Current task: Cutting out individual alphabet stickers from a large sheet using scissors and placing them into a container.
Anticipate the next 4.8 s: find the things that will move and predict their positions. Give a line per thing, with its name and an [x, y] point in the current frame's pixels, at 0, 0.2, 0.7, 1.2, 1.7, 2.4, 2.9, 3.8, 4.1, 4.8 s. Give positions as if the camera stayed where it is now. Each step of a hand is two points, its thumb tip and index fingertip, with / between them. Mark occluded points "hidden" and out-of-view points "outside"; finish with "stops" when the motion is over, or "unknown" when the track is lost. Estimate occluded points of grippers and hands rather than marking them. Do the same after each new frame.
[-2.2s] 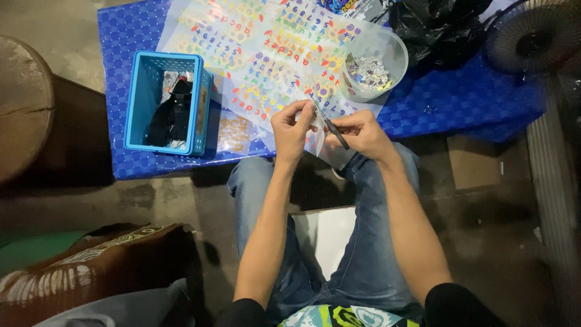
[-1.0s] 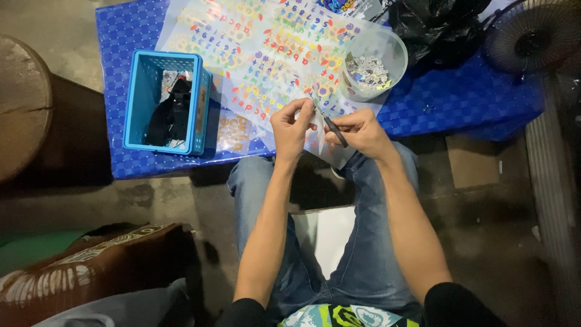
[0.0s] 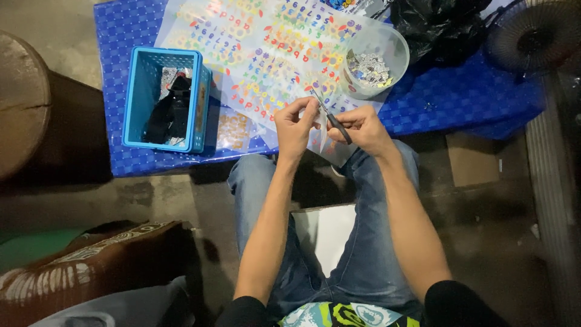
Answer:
black-handled scissors: [333, 120] [345, 103] [379, 70] [397, 57] [361, 83] [354, 78] [380, 63] [358, 89] [361, 87] [331, 123]
small alphabet sticker sheet: [320, 118] [326, 113] [328, 111] [326, 102] [329, 80] [310, 80] [321, 76] [324, 80] [331, 64] [294, 51]
left hand: [315, 100]/[319, 101] [320, 100]/[324, 102] [318, 97]/[323, 96] [307, 97]/[303, 82] [310, 111]/[289, 73] [311, 92]/[294, 84] [291, 91]/[284, 116] [331, 109]/[322, 108] [331, 106]/[324, 106] [311, 93]/[311, 118]
right hand: [322, 135]/[321, 127] [327, 110]/[331, 101] [361, 67]/[367, 68] [375, 57]/[378, 58] [339, 88]/[353, 65] [336, 90]/[349, 70] [359, 77]/[381, 51] [336, 98]/[346, 85] [339, 95]/[344, 91] [321, 136]/[322, 128]

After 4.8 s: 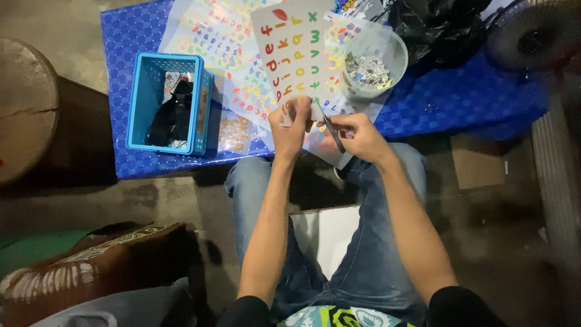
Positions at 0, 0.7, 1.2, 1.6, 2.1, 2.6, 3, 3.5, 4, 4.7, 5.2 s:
small alphabet sticker sheet: [292, 56] [298, 53] [286, 54] [284, 57] [289, 72] [292, 67] [292, 63] [294, 60] [303, 63] [313, 67] [316, 68]
left hand: [309, 97]/[310, 122] [305, 97]/[302, 126] [304, 92]/[304, 114] [317, 102]/[316, 104] [315, 99]/[311, 88] [317, 101]/[308, 88] [318, 100]/[307, 86] [316, 102]/[309, 90] [322, 100]/[318, 100] [324, 106]/[320, 115] [324, 108]/[319, 119]
right hand: [320, 139]/[322, 131] [319, 143]/[323, 143] [316, 144]/[321, 151] [324, 143]/[314, 145] [326, 138]/[318, 150] [324, 137]/[322, 152] [323, 138]/[325, 150] [322, 138]/[330, 148] [328, 141]/[339, 147] [338, 145]/[343, 146] [338, 147]/[343, 148]

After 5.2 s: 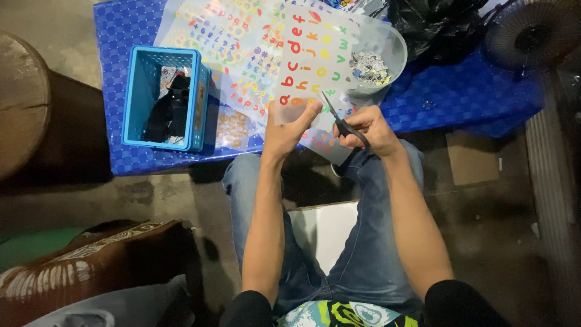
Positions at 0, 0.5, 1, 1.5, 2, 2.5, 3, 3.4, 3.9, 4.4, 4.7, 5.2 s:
black-handled scissors: [340, 124] [340, 127] [339, 112] [337, 117] [332, 122] [327, 125] [330, 128] stops
small alphabet sticker sheet: [315, 62] [322, 67] [317, 73] [320, 73] [312, 75] [316, 78] [318, 80] [319, 87] [321, 89] [324, 91] stops
left hand: [323, 103]/[318, 114] [325, 101]/[314, 113] [312, 86]/[316, 101] [306, 86]/[310, 108] [299, 85]/[303, 88] [296, 87]/[302, 81] [299, 89]/[298, 70] [301, 90]/[301, 75] [304, 89]/[303, 77] stops
right hand: [337, 142]/[342, 143] [339, 148]/[341, 143] [330, 131]/[334, 127] [328, 136]/[333, 134] [325, 137]/[329, 131] [320, 142]/[321, 135] [323, 145]/[325, 140] [324, 148]/[324, 142] [324, 150]/[324, 144] [324, 146]/[323, 141] stops

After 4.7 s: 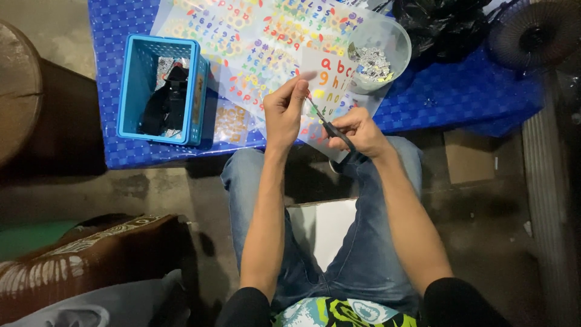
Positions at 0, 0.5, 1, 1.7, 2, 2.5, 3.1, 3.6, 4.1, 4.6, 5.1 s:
black-handled scissors: [329, 127] [329, 128] [329, 128] [321, 121] [319, 118] [318, 115] [324, 111] [322, 112] [329, 113] [334, 109] [337, 110]
small alphabet sticker sheet: [329, 87] [331, 84] [344, 90] [332, 78] [333, 75] [309, 69] [306, 65] [306, 64] [305, 63] [310, 70] [314, 79]
left hand: [304, 81]/[311, 70] [305, 82]/[312, 72] [308, 82]/[315, 74] [298, 79]/[303, 68] [301, 80]/[300, 65] [302, 82]/[297, 66] [307, 88]/[307, 86] [309, 87]/[309, 91] [311, 89]/[310, 97] [322, 91]/[319, 96] [325, 94]/[326, 108]
right hand: [324, 146]/[325, 140] [323, 143]/[324, 139] [323, 145]/[323, 139] [321, 134]/[308, 136] [319, 130]/[305, 133] [317, 127]/[306, 136] [313, 125]/[315, 138] [313, 132]/[318, 141] [326, 128]/[320, 140] [333, 127]/[314, 118] [332, 128]/[324, 137]

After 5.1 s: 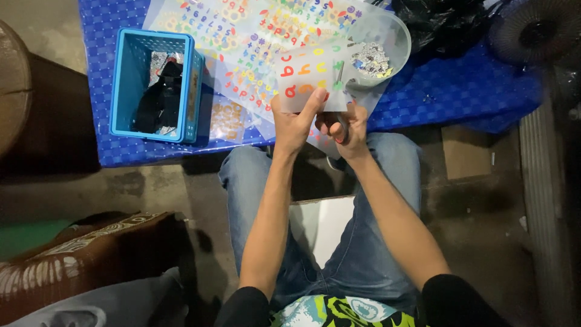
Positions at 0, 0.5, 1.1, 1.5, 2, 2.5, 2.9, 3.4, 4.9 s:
small alphabet sticker sheet: [312, 74] [315, 76] [318, 75] [314, 78] [316, 75] [315, 75] [317, 69] [320, 68] [334, 70]
left hand: [324, 90]/[325, 105] [326, 93]/[326, 107] [323, 95]/[320, 96] [321, 94]/[317, 96] [317, 93]/[314, 98] [319, 93]/[314, 100] [314, 81]/[315, 98] [312, 79]/[315, 97] [321, 81]/[318, 96]
right hand: [331, 126]/[322, 134] [336, 130]/[319, 123] [343, 139]/[335, 144] [337, 139]/[344, 138] [331, 141]/[341, 140] [331, 140]/[342, 140] [325, 135]/[335, 134] [327, 134]/[338, 134] [332, 133]/[339, 131]

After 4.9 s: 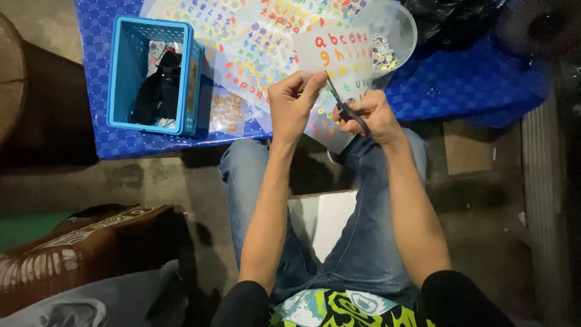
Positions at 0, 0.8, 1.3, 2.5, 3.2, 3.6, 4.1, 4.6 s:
black-handled scissors: [342, 106] [340, 105] [340, 110] [327, 100] [340, 103] [336, 105] [337, 99] [343, 100]
small alphabet sticker sheet: [338, 62] [329, 57] [326, 63] [333, 67] [322, 64] [351, 58] [358, 58] [360, 64]
left hand: [325, 73]/[321, 89] [317, 69]/[318, 86] [321, 76]/[314, 95] [309, 69]/[313, 66] [312, 66]/[317, 69] [315, 65]/[321, 71] [317, 69]/[323, 85] [325, 71]/[328, 88]
right hand: [335, 127]/[342, 125] [334, 127]/[341, 126] [336, 130]/[340, 128] [337, 86]/[321, 122] [328, 121]/[340, 133] [324, 121]/[335, 129] [326, 113]/[335, 123] [333, 116]/[347, 130]

